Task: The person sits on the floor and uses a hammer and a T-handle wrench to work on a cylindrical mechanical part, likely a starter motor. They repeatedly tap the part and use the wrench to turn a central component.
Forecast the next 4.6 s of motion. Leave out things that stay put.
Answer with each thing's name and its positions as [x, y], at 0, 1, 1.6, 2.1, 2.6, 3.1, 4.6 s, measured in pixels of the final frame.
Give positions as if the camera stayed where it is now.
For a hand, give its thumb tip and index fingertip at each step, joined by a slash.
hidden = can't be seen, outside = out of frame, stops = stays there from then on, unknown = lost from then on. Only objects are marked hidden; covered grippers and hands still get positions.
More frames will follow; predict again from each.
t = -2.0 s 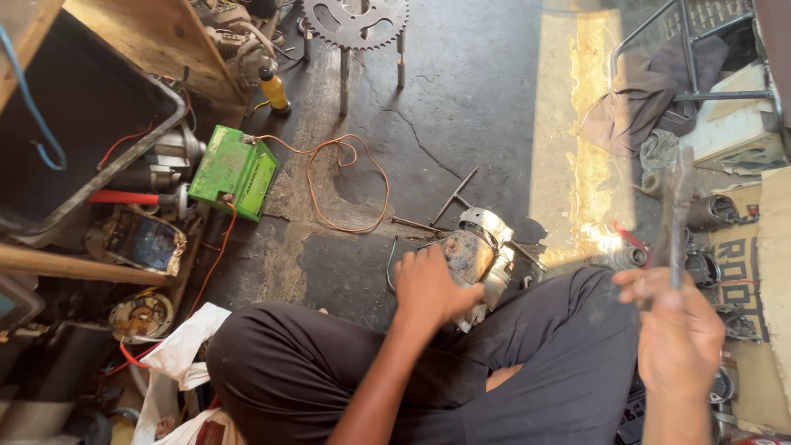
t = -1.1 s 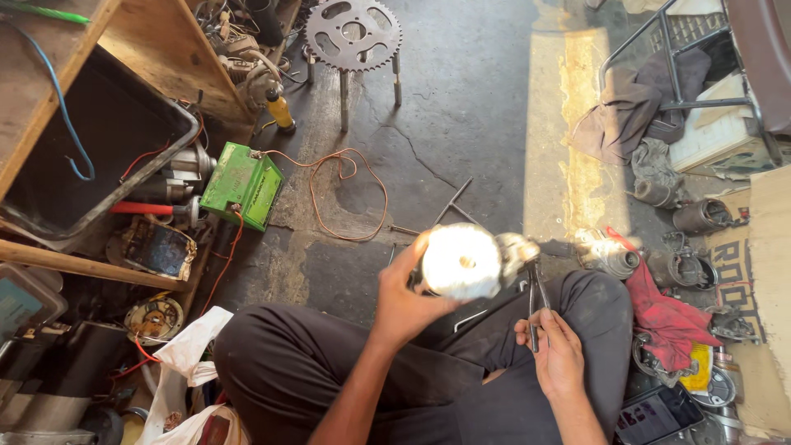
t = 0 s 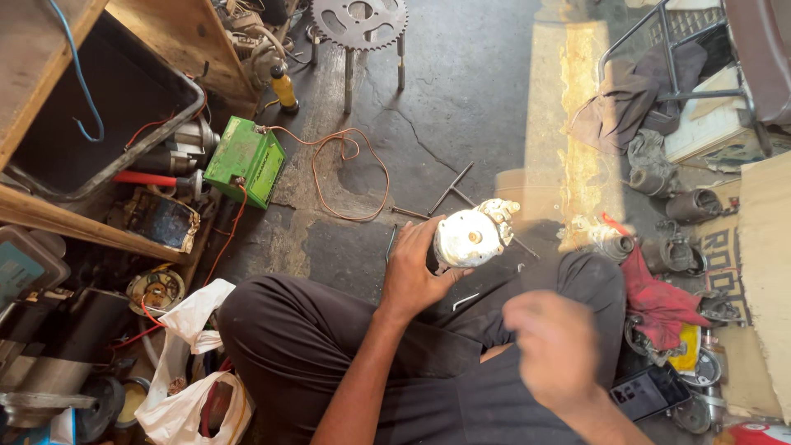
metal pliers: hidden [542, 276] [517, 277] [538, 275] [566, 274] [503, 267] [505, 240]
left hand: [471, 270]/[442, 217] [473, 268]/[443, 216] [473, 267]/[443, 216] [473, 266]/[433, 210] [475, 269]/[436, 213] [480, 275]/[435, 210] [523, 251]/[438, 231]
right hand: [529, 326]/[523, 326] [563, 303]/[554, 324] [529, 323]/[539, 321] [550, 312]/[548, 320] [565, 312]/[559, 321] [521, 318]/[530, 324] [546, 284]/[515, 240]

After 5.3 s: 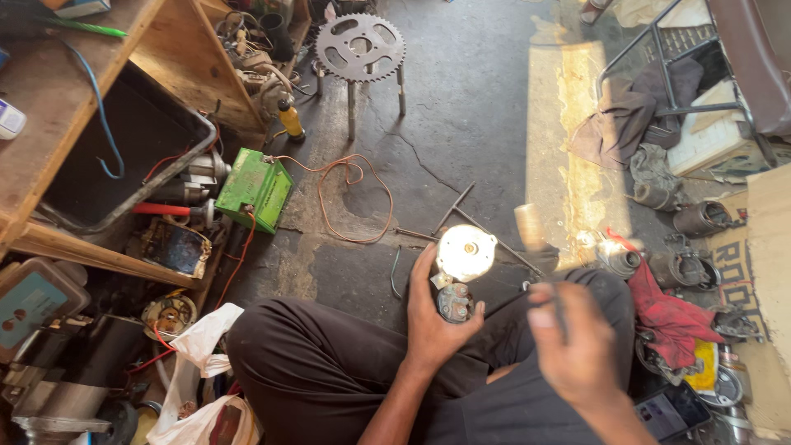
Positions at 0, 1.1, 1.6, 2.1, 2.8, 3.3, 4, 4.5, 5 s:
metal pliers: [544, 269] [537, 283] [504, 298] [504, 302] [511, 274] [524, 226] [520, 205] stops
offset ring spanner: [472, 319] [472, 319] [472, 319] [472, 319] [472, 319] [472, 319] [539, 249] [498, 322] [500, 246]
left hand: [481, 306]/[432, 246] [461, 295]/[431, 242] [460, 294]/[431, 242] [463, 291]/[434, 241] [462, 292]/[432, 239] [458, 301]/[429, 247] [457, 301]/[430, 246] [454, 281]/[427, 251] [451, 281]/[429, 247]
right hand: [542, 303]/[548, 283] [547, 294]/[529, 300] [488, 332]/[493, 306] [486, 338]/[485, 319] [491, 340]/[493, 314] [520, 233]/[531, 215] [530, 238]/[536, 229] [501, 365]/[484, 367] [501, 300]/[482, 299]

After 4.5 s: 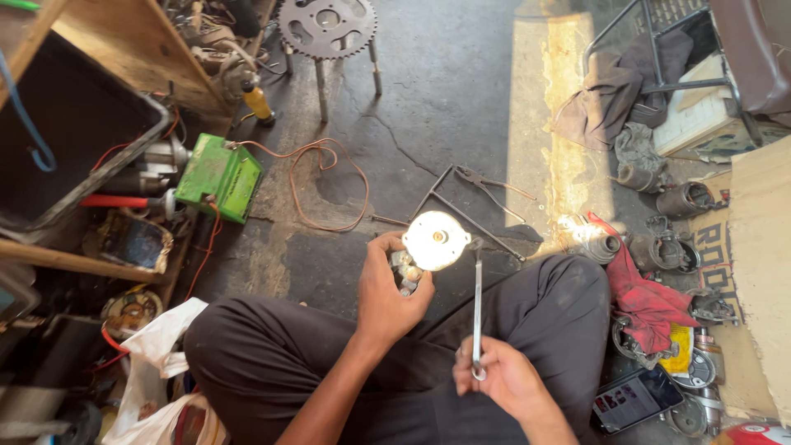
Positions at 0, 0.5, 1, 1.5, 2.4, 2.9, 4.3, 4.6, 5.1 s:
offset ring spanner: [477, 309] [475, 235] [461, 278] [465, 233] [476, 272] [470, 301] [476, 259] [471, 264] [461, 237]
left hand: [427, 271]/[399, 240] [425, 270]/[401, 236] [429, 274]/[404, 236] [429, 273]/[405, 232] [429, 272]/[406, 235] [426, 274]/[406, 233] [428, 274]/[406, 232] [426, 270]/[409, 226] [425, 271]/[413, 228]
right hand: [480, 352]/[463, 354] [476, 290]/[457, 289] [463, 308]/[467, 300] [452, 293]/[453, 269] [480, 290]/[466, 296] [465, 318]/[450, 321] [482, 285]/[474, 302] [477, 292]/[465, 309] [494, 269]/[496, 252]

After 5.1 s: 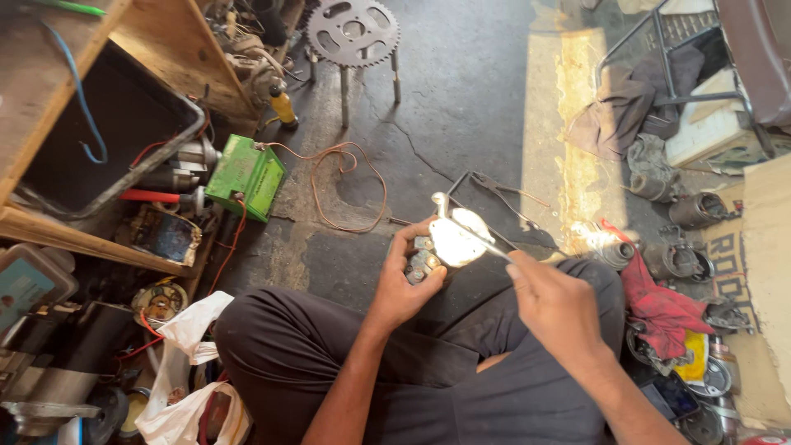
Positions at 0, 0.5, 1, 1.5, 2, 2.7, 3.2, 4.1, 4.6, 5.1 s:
starter motor: [450, 246] [450, 245] [450, 247] [449, 247] [450, 264] [444, 263] [454, 262] [433, 258] hidden hidden
offset ring spanner: [480, 239] [474, 243] [547, 260] [504, 259] [504, 269] hidden hidden hidden hidden hidden
left hand: [442, 272]/[431, 230] [443, 272]/[431, 231] [432, 265]/[425, 230] [422, 235]/[430, 240] [426, 258]/[425, 265] [361, 250]/[359, 226] [451, 290]/[442, 235] [326, 297]/[316, 259] outside outside
right hand: [510, 271]/[513, 255] [507, 277]/[509, 259] [565, 257]/[550, 262] [499, 259]/[498, 250] [411, 315]/[453, 282] [456, 274]/[452, 244] [539, 226]/[539, 208] [441, 269]/[453, 230] unknown

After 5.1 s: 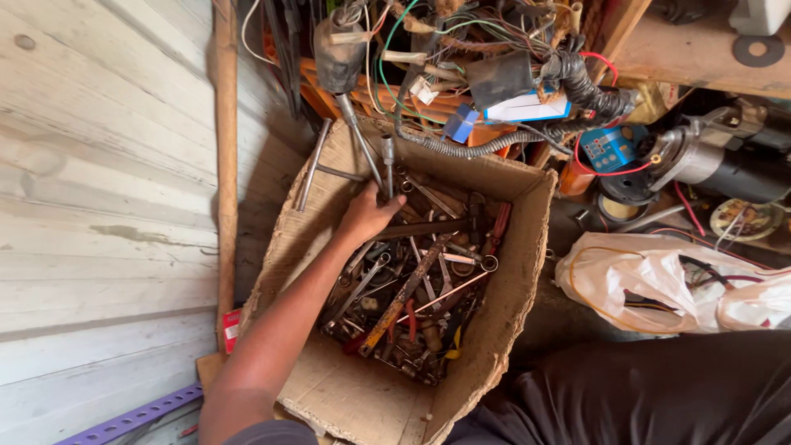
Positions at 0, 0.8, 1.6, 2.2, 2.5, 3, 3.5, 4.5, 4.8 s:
long T-handle socket wrench: [367, 156] [444, 271] outside outside outside outside outside outside outside
left hand: [403, 200]/[390, 203] [371, 180]/[363, 175] outside outside outside outside outside outside outside
right hand: [684, 374]/[718, 353] [471, 320]/[466, 303] outside outside outside outside outside outside outside

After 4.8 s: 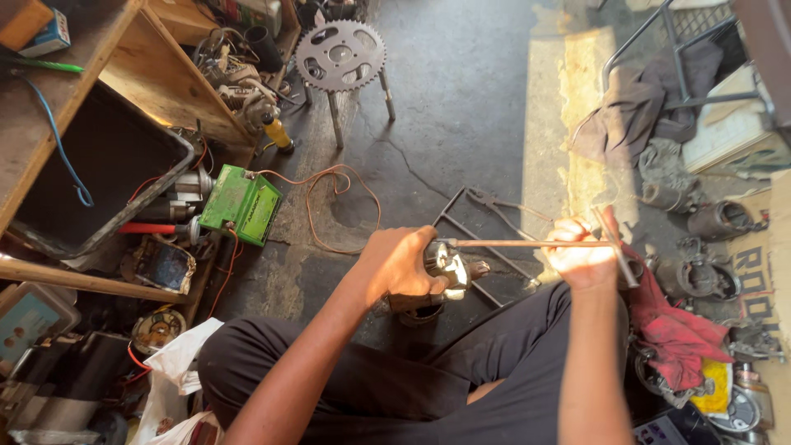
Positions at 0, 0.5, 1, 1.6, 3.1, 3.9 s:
long T-handle socket wrench: [531, 244] [528, 230] [544, 247] [566, 266] [561, 263] [550, 257]
left hand: [442, 286]/[429, 243] [446, 281]/[425, 245] [461, 294]/[438, 265] [460, 308]/[440, 280] [463, 303]/[451, 267] [463, 297]/[451, 263]
right hand: [614, 205]/[591, 229] [611, 164]/[607, 189] [674, 235]/[656, 204] [640, 237]/[630, 229] [650, 239]/[636, 232] [645, 229]/[624, 239]

